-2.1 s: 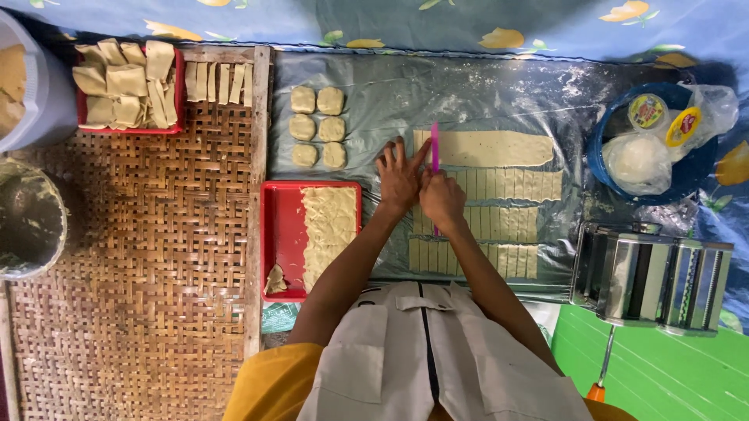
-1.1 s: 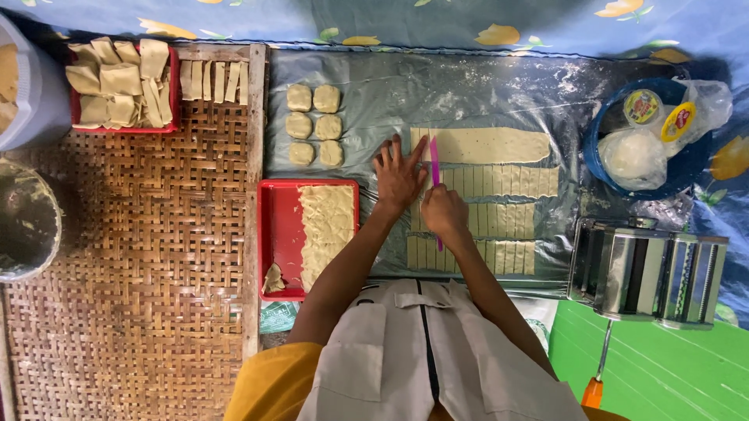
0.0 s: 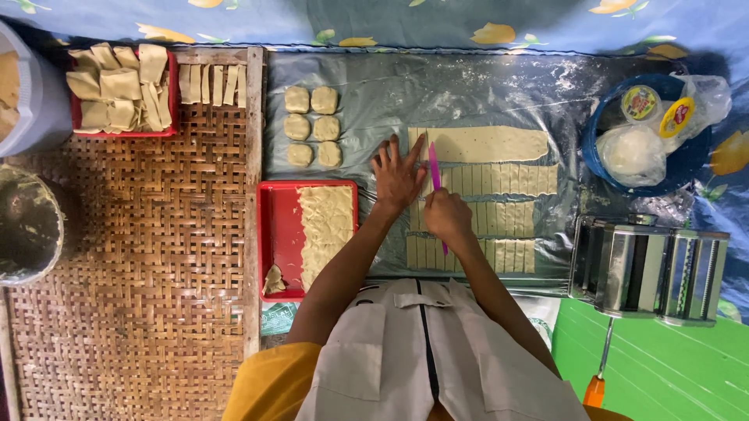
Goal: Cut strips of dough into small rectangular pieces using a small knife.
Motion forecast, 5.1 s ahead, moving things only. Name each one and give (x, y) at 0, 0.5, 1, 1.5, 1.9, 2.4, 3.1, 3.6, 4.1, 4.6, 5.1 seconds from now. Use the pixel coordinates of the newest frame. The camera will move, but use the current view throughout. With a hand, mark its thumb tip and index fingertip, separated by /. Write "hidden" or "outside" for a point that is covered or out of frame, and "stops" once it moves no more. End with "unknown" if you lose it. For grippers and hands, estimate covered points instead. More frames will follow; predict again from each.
small pink knife: (438, 188) (440, 165) (446, 167) (443, 166) (442, 166) (442, 176) (448, 197) (446, 189) (452, 165) stops
left hand: (422, 165)/(422, 136) (429, 173)/(430, 138) (434, 171)/(432, 137) (434, 170)/(432, 137) (434, 170)/(431, 135) (433, 171)/(430, 137) (434, 173)/(430, 138) (433, 173)/(430, 138) (434, 170)/(429, 135) (447, 170)/(444, 137) (446, 174)/(443, 136)
right hand: (429, 195)/(437, 205) (431, 171)/(439, 180) (440, 173)/(447, 180) (437, 174)/(443, 181) (434, 174)/(441, 181) (433, 183)/(440, 192) (442, 203)/(447, 213) (440, 195)/(446, 205) (446, 171)/(448, 180) (452, 176)/(458, 180) (450, 174)/(456, 178)

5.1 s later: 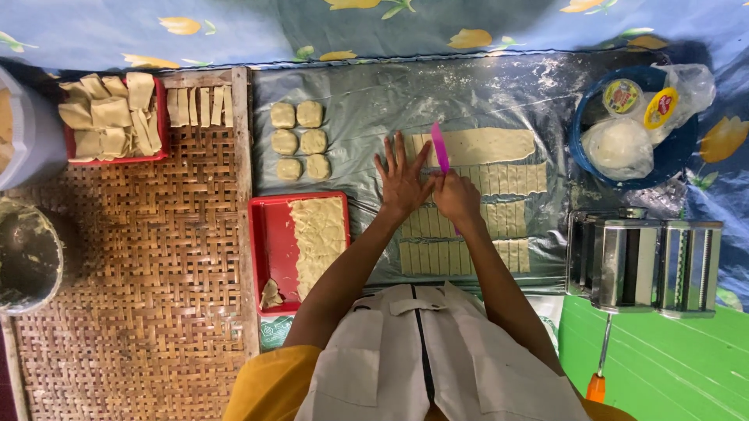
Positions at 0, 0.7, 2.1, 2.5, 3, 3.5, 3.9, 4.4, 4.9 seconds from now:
small pink knife: (445, 171) (443, 176) (450, 192) (458, 184) (455, 185) (447, 176) (447, 172) (443, 172) (439, 177)
left hand: (435, 178)/(429, 142) (437, 176)/(430, 142) (422, 196)/(413, 163) (420, 199)/(409, 169) (420, 183)/(417, 157) (435, 171)/(428, 143) (438, 172)/(431, 141) (433, 169)/(431, 142) (416, 171)/(411, 150)
right hand: (439, 178)/(446, 181) (438, 180)/(443, 190) (443, 193)/(448, 212) (445, 187)/(453, 201) (448, 193)/(449, 201) (441, 179)/(445, 187) (443, 179)/(450, 183) (436, 176)/(441, 186) (434, 182)/(439, 193)

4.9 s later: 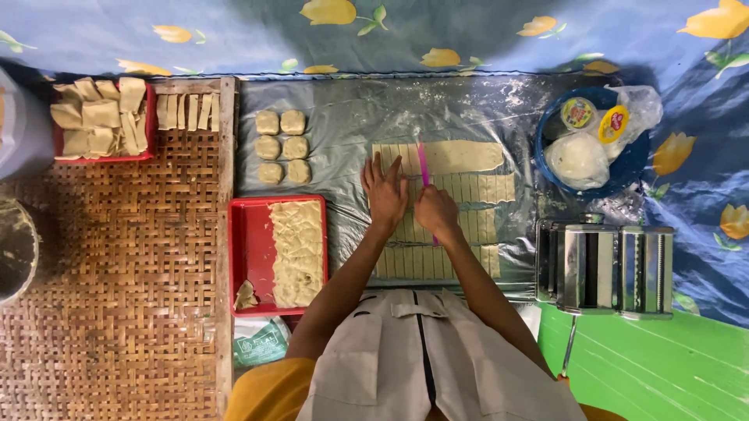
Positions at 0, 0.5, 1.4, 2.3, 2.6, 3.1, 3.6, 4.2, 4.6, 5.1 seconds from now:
small pink knife: (426, 186) (428, 202) (443, 185) (438, 177) (439, 186) (441, 200) (444, 209) (451, 196) (455, 188) (452, 182)
left hand: (405, 179)/(400, 159) (409, 185)/(406, 164) (425, 180)/(426, 153) (426, 180)/(424, 154) (423, 178)/(421, 154) (418, 178)/(417, 156) (418, 179)/(418, 158) (427, 185)/(428, 162) (434, 182)/(435, 155) (436, 179)/(434, 156)
right hand: (422, 190)/(426, 201) (425, 202)/(426, 216) (436, 191)/(440, 198) (429, 180)/(436, 190) (433, 188)/(438, 199) (435, 203)/(438, 213) (439, 209)/(442, 223) (446, 201)/(450, 212) (448, 189)/(452, 201) (448, 184)/(453, 193)

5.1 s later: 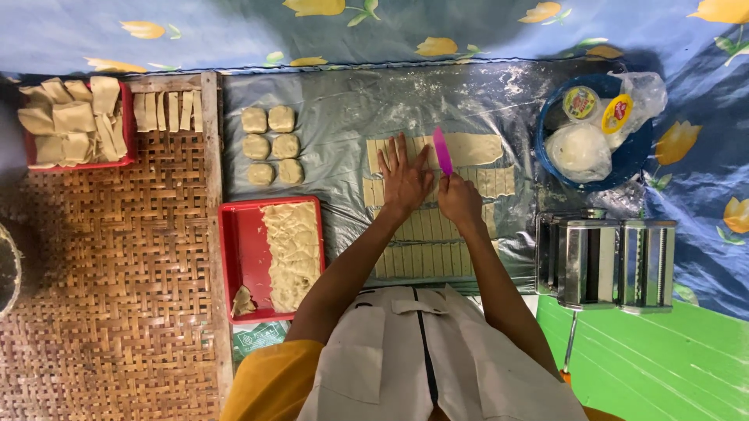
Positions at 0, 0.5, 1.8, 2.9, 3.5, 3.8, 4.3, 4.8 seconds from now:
small pink knife: (447, 174) (446, 173) (446, 194) (446, 182) (441, 174) (442, 177) (442, 191) (457, 188)
right hand: (442, 177)/(448, 185) (440, 177)/(444, 187) (440, 200)/(442, 210) (440, 185)/(445, 196) (436, 176)/(441, 188) (437, 179)/(442, 193) (437, 190)/(443, 204) (449, 192)/(457, 199)

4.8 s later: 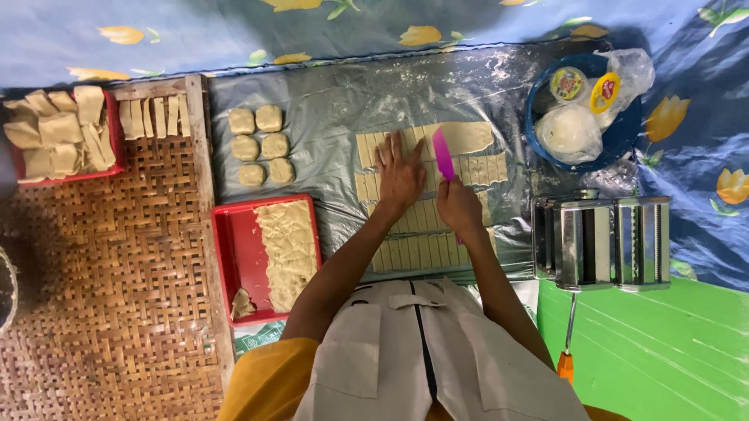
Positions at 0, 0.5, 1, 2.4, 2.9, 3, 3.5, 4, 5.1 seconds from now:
small pink knife: (449, 178) (451, 165) (449, 162) (453, 185) (459, 181) (463, 174) (458, 160) (455, 159) (457, 181)
left hand: (420, 169)/(422, 142) (431, 168)/(432, 141) (433, 169)/(432, 141) (429, 171)/(431, 149) (427, 168)/(431, 146) (429, 170)/(432, 146) (437, 163)/(437, 138) (437, 162)/(436, 138) (426, 171)/(420, 147)
right hand: (441, 182)/(450, 189) (447, 168)/(451, 172) (444, 169)/(448, 175) (448, 188)/(452, 201) (456, 183)/(456, 197) (454, 178)/(457, 190) (454, 161)/(458, 169) (451, 162)/(456, 167) (451, 181)/(455, 193)

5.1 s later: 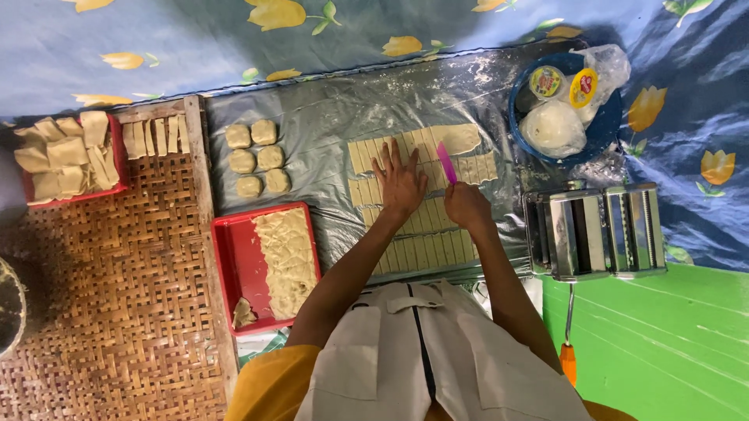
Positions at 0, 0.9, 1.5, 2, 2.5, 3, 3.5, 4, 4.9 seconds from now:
small pink knife: (454, 184) (451, 172) (467, 158) (462, 157) (463, 158) (466, 172) (466, 187) (464, 175) (466, 161)
left hand: (423, 175)/(416, 153) (428, 172)/(424, 149) (442, 169)/(443, 141) (443, 169)/(444, 141) (443, 168)/(441, 142) (440, 173)/(437, 147) (436, 180)/(434, 155) (440, 180)/(438, 155) (448, 168)/(448, 142)
right hand: (448, 184)/(454, 196) (449, 172)/(453, 189) (462, 164)/(462, 174) (458, 159)/(462, 171) (459, 161)/(462, 173) (461, 175)/(467, 188) (462, 189)/(466, 202) (461, 177)/(465, 190) (461, 164)/(465, 173)

